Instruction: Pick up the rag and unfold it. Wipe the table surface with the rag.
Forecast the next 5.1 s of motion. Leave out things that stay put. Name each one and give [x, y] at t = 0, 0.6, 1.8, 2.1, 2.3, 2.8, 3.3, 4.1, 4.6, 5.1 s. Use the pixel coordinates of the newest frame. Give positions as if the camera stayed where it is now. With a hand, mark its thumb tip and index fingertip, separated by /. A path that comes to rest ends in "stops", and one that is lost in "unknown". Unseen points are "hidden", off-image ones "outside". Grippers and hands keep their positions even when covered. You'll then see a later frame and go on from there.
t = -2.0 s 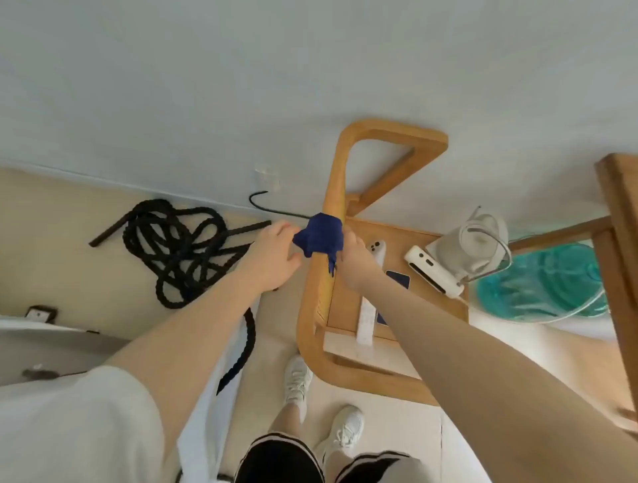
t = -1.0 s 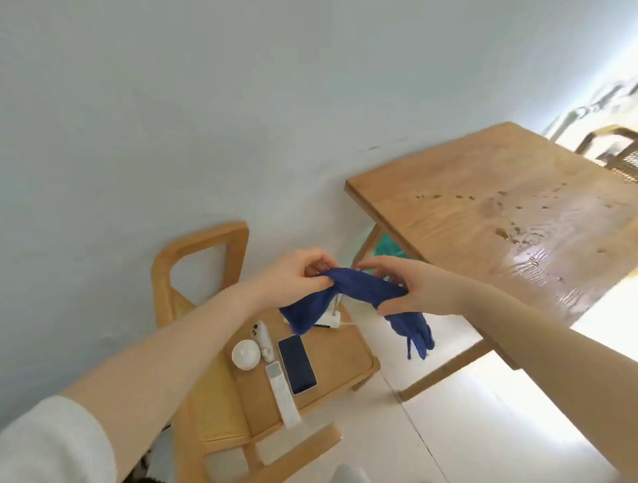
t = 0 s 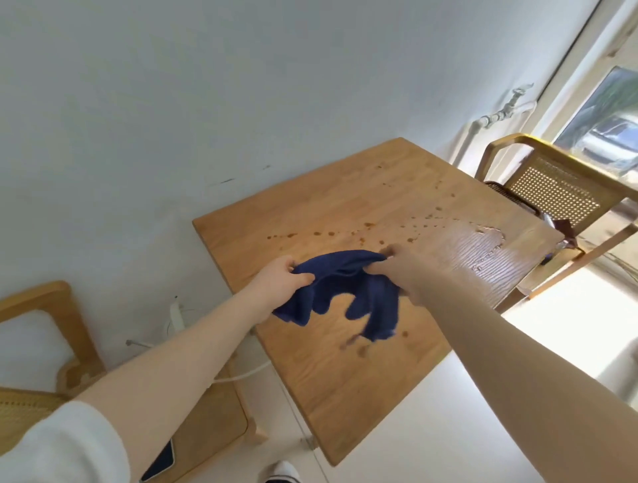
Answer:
blue rag: [341, 282] [323, 235] [224, 222] [231, 229] [230, 227] [247, 227] [246, 204] [270, 212] [263, 198] [276, 206]
left hand: [316, 271]/[309, 275] [311, 226]/[325, 224] [274, 297]/[219, 261] [275, 295]/[218, 260] [273, 295]/[219, 258] [270, 279]/[225, 257] [290, 285]/[241, 248] stops
right hand: [364, 265]/[371, 262] [327, 261]/[307, 225] [205, 240]/[193, 233] [215, 247]/[203, 238] [216, 244]/[202, 239] [238, 247]/[222, 242] [231, 218]/[218, 209] [258, 227]/[245, 224] [247, 207]/[238, 202] [262, 215]/[251, 210]

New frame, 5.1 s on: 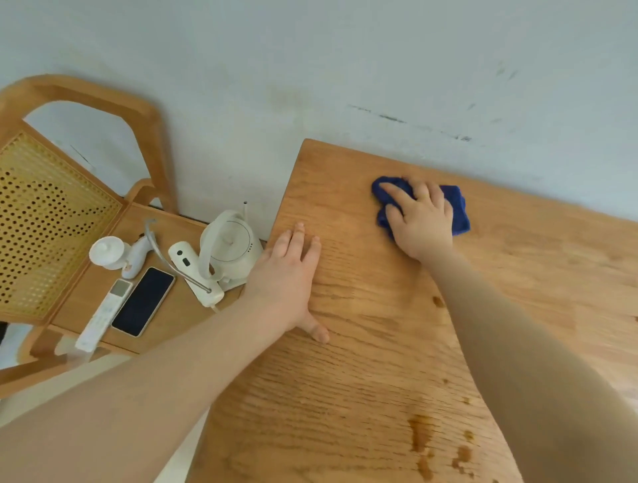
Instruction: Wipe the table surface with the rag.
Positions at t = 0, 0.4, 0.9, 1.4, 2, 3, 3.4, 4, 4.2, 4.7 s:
blue rag: [420, 207] [423, 240] [454, 194] [472, 189] [481, 193] [477, 256] [496, 230] [537, 229] [557, 254] [572, 261]
left hand: [332, 338]/[319, 225] [333, 346]/[319, 229] [358, 337]/[351, 241] [422, 345]/[411, 247] [412, 346]/[409, 247] [417, 344]/[411, 245] [415, 348]/[413, 246] [432, 334]/[449, 259] [521, 311]/[514, 247] [561, 349]/[519, 257]
right hand: [389, 202]/[383, 184] [381, 252]/[389, 215] [413, 201]/[412, 178] [434, 198]/[430, 175] [442, 198]/[439, 177] [444, 271]/[425, 249] [459, 236]/[451, 216] [500, 239]/[495, 214] [530, 268]/[504, 244] [537, 274]/[523, 248]

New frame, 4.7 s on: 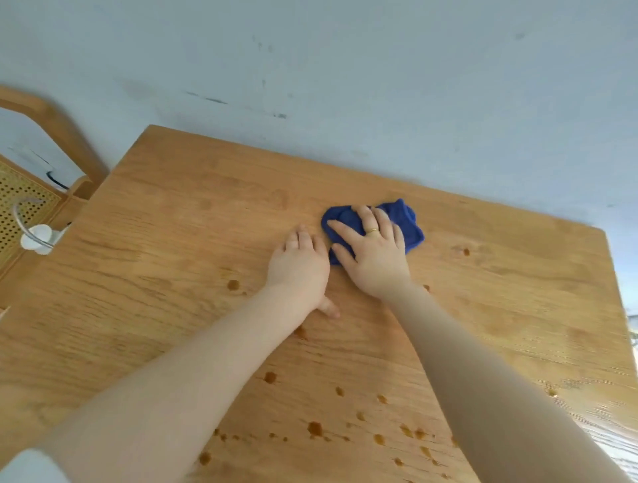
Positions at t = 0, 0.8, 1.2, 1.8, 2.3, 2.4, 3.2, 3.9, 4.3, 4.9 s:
blue rag: [372, 229] [400, 221] [402, 249] [416, 245] [453, 213] [444, 234] [486, 260] [517, 231] [530, 279] [595, 281]
left hand: [340, 312]/[317, 225] [341, 312]/[318, 227] [342, 313]/[316, 228] [348, 310]/[331, 229] [347, 311]/[337, 229] [347, 310]/[337, 228] [413, 287]/[405, 232] [450, 325]/[420, 248] [451, 328]/[417, 248] [523, 358]/[493, 260]
right hand: [333, 242]/[330, 218] [366, 227]/[362, 209] [362, 256]/[362, 240] [374, 247]/[383, 227] [412, 208]/[419, 191] [402, 234]/[408, 216] [455, 274]/[437, 252] [477, 233]/[471, 214] [495, 291]/[479, 272] [557, 285]/[542, 263]

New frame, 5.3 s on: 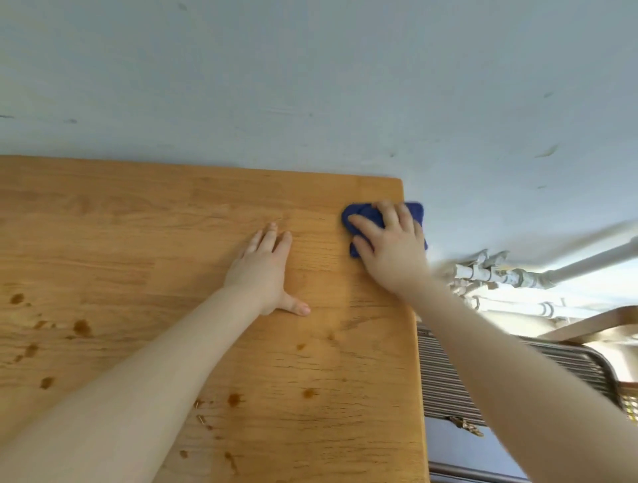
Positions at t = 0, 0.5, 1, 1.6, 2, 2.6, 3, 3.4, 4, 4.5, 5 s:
blue rag: [385, 227] [378, 272] [380, 267] [348, 277] [328, 273] [310, 268] [287, 324] [290, 281] [250, 268] [242, 253] [204, 270]
left hand: [313, 311]/[289, 224] [312, 310]/[287, 226] [291, 312]/[269, 247] [226, 358]/[226, 275] [224, 357]/[220, 267] [227, 353]/[219, 265] [228, 353]/[219, 263] [217, 343]/[208, 267] [117, 406]/[97, 302] [115, 409]/[104, 293] [118, 404]/[105, 294]
right hand: [356, 234]/[353, 219] [348, 289]/[337, 269] [344, 276]/[338, 255] [300, 285]/[299, 258] [283, 281]/[283, 257] [265, 268]/[272, 245] [238, 340]/[248, 312] [246, 289]/[245, 265] [205, 288]/[204, 266] [201, 268]/[199, 248] [162, 285]/[164, 263]

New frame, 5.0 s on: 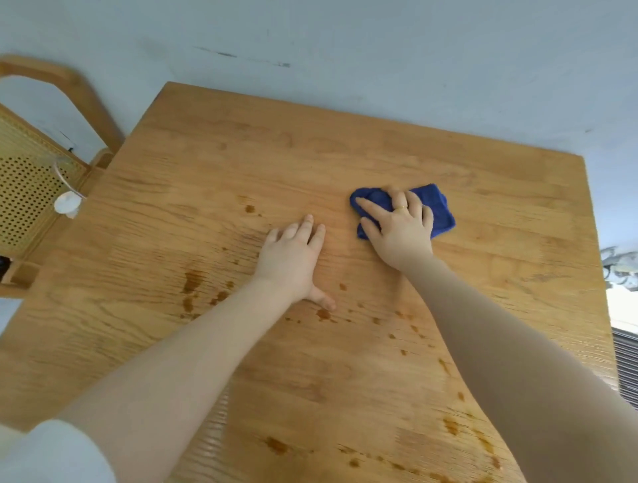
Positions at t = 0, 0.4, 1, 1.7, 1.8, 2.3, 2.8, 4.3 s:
blue rag: [402, 210] [377, 248] [333, 240] [326, 206] [328, 192] [289, 203] [253, 214] [218, 167]
left hand: [338, 305]/[323, 216] [326, 297]/[315, 213] [257, 285]/[217, 205] [257, 288]/[217, 214] [256, 287]/[217, 214] [257, 283]/[218, 214] [159, 269]/[147, 192] [158, 269]/[113, 193]
right hand: [364, 218]/[360, 201] [337, 256]/[335, 238] [294, 249]/[292, 224] [291, 219]/[287, 201] [291, 200]/[288, 183] [253, 212]/[249, 194] [219, 225]/[218, 204] [182, 182]/[180, 157]

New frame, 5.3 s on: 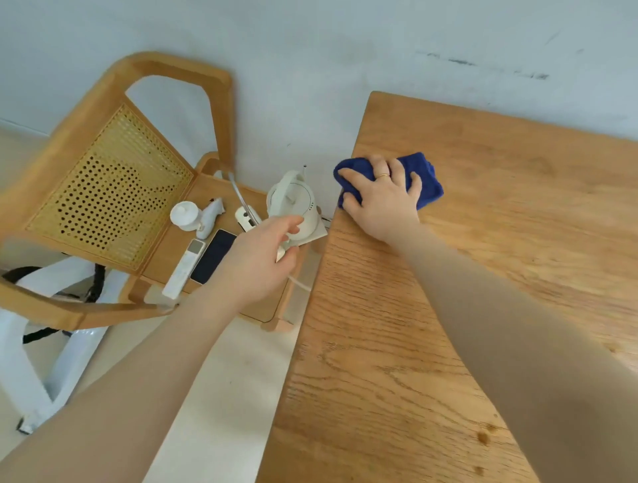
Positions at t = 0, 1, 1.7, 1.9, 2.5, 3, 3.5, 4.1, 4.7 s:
blue rag: [389, 181] [383, 274] [406, 269] [409, 292] [478, 318] [503, 333] [513, 312] [539, 320] [558, 333]
left hand: [295, 243]/[304, 213] [334, 348]/[321, 249] [328, 340]/[317, 259] [327, 337]/[317, 258] [422, 392]/[386, 290] [415, 414]/[402, 299] [417, 411]/[418, 303] [418, 411]/[419, 304] [409, 400]/[436, 310]
right hand: [345, 190]/[342, 168] [342, 302]/[334, 270] [361, 290]/[353, 259] [363, 319]/[357, 285] [424, 334]/[420, 296] [447, 349]/[442, 307] [457, 313]/[462, 277] [483, 312]/[490, 281] [500, 332]/[499, 300]

